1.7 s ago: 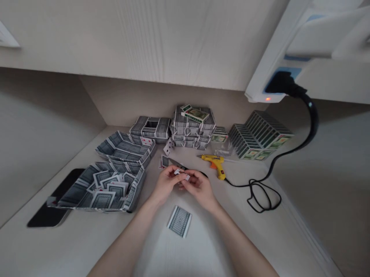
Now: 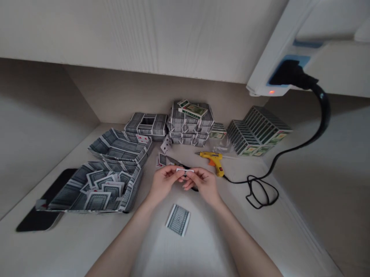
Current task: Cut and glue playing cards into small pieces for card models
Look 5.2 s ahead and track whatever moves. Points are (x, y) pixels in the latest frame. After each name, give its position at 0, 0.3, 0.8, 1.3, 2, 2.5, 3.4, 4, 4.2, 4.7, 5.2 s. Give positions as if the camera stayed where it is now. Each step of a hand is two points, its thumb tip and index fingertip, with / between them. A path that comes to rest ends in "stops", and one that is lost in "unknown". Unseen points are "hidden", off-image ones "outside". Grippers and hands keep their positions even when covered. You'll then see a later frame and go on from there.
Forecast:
face-card piece: (185, 171) (185, 171) (185, 174) (185, 176) (185, 178) (185, 182) (181, 170) (180, 176) (183, 175) (184, 173) (170, 165)
left hand: (184, 172)/(184, 170) (184, 172)/(184, 171) (185, 173)/(184, 173) (185, 173)/(185, 176) (181, 177)/(181, 179) (182, 181)/(182, 185) (181, 170)/(181, 164) (179, 171)/(181, 168) (181, 169)/(181, 168) (183, 170)/(184, 173) (172, 163)/(172, 166)
right hand: (188, 173)/(187, 174) (188, 172)/(187, 174) (188, 173)/(187, 176) (188, 174)/(191, 178) (182, 181)/(186, 182) (181, 185)/(187, 190) (184, 176)/(182, 171) (183, 178)/(182, 174) (186, 173)/(183, 173) (189, 170)/(190, 169) (193, 179)/(192, 171)

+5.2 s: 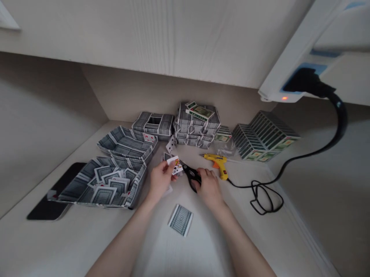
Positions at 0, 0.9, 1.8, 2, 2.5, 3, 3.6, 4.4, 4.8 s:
black-handled scissors: (188, 171) (194, 168) (195, 169) (200, 168) (182, 183) (183, 180) stops
face-card piece: (175, 165) (169, 160) (171, 163) (170, 163) (164, 161) (172, 164) stops
left hand: (177, 163)/(176, 166) (170, 159)/(170, 162) (168, 160)/(169, 167) (167, 159)/(169, 167) (160, 158)/(164, 167) (168, 160)/(171, 169) stops
right hand: (196, 181)/(196, 173) (196, 175)/(196, 173) (197, 176)/(190, 180) (203, 173)/(189, 179) (185, 193)/(177, 197) (183, 189)/(181, 194) (183, 190)/(181, 194) (180, 190)/(180, 195) (180, 191)/(178, 195)

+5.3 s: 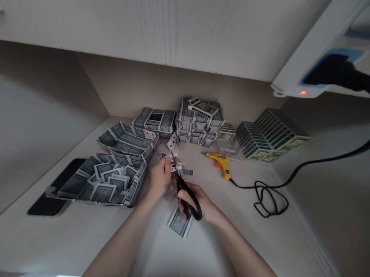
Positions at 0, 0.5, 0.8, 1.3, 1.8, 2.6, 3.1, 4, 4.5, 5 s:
black-handled scissors: (180, 183) (181, 183) (181, 183) (181, 182) (181, 182) (181, 181) (194, 169) stops
face-card piece: (174, 163) (174, 163) (174, 163) (174, 163) (174, 162) (173, 162) (171, 163) (176, 175) hidden hidden
face-card piece with black pips: (168, 188) (168, 188) (168, 188) (168, 188) (168, 188) (168, 188) (168, 188) (168, 183) (176, 178) (187, 175)
left hand: (169, 159)/(171, 170) (169, 159)/(171, 169) (169, 159)/(171, 169) (170, 159)/(171, 169) (169, 159)/(171, 170) (169, 158)/(171, 168) (170, 158)/(174, 167) (167, 194)/(168, 174) (175, 173)/(174, 176) (188, 182)/(186, 166)
right hand: (178, 191)/(179, 196) (178, 191)/(179, 196) (177, 190)/(179, 196) (177, 191)/(178, 198) (176, 192)/(179, 197) (175, 192)/(179, 198) (187, 177)/(186, 181) (200, 176)/(200, 164) (193, 180)/(191, 168) (189, 181)/(189, 166)

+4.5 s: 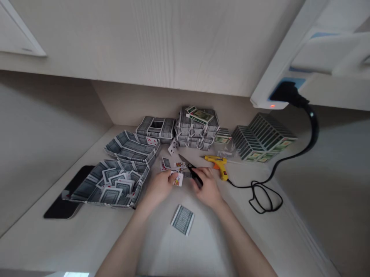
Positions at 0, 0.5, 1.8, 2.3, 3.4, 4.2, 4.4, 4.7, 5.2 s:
face-card piece with black pips: (177, 179) (187, 175) (188, 173) (188, 174) (187, 178) (188, 182) (187, 183) (188, 182) (189, 180)
left hand: (176, 175)/(175, 179) (188, 183)/(186, 169) (188, 172)/(188, 172) (188, 172)/(187, 173) (186, 175)/(185, 177) (188, 178)/(186, 181) stops
right hand: (193, 181)/(190, 170) (189, 182)/(188, 169) (192, 175)/(191, 172) (192, 175)/(192, 173) (185, 182)/(187, 180) (186, 185)/(190, 191) stops

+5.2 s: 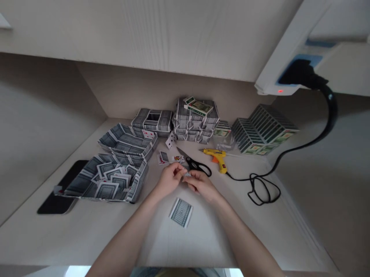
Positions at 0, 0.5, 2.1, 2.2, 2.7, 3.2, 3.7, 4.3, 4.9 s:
black-handled scissors: (191, 163) (191, 163) (191, 163) (191, 163) (188, 168) (188, 165) (181, 166) (173, 179) (172, 178)
face-card piece with black pips: (187, 174) (188, 174) (185, 167) (184, 166) (173, 161) (169, 157) (167, 160) (162, 156) (167, 158)
left hand: (187, 172)/(184, 175) (189, 168)/(182, 179) (187, 168)/(188, 171) (185, 167)/(187, 169) (171, 157)/(173, 166) (169, 155)/(170, 161) (167, 155)/(169, 162) (158, 155)/(162, 163) (165, 158)/(167, 167)
right hand: (184, 177)/(187, 183) (186, 177)/(185, 180) (191, 168)/(190, 174) (193, 168)/(192, 174) (195, 174)/(200, 172) (202, 169)/(197, 170) (208, 190)/(187, 162) (187, 188)/(178, 184) (184, 183)/(173, 185)

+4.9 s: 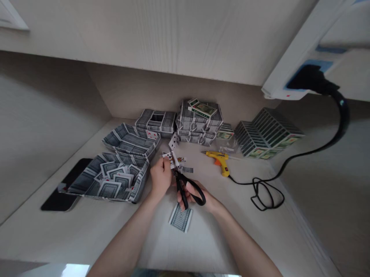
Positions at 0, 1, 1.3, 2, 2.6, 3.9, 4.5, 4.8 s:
black-handled scissors: (180, 178) (178, 178) (178, 178) (178, 177) (179, 178) (186, 173) (195, 165) (194, 166)
face-card piece with black pips: (170, 158) (170, 159) (170, 159) (170, 159) (169, 159) (167, 160) (173, 167) (172, 172)
left hand: (168, 159)/(170, 168) (168, 159)/(170, 169) (168, 159)/(170, 168) (168, 158)/(169, 168) (167, 158)/(169, 168) (167, 156)/(172, 162) (176, 168)/(175, 161) (179, 229)/(194, 197)
right hand: (187, 185)/(176, 186) (186, 186)/(174, 187) (186, 186)/(174, 187) (185, 185)/(175, 187) (184, 185)/(175, 187) (183, 179)/(182, 182) (199, 175)/(199, 163) (199, 175)/(199, 162)

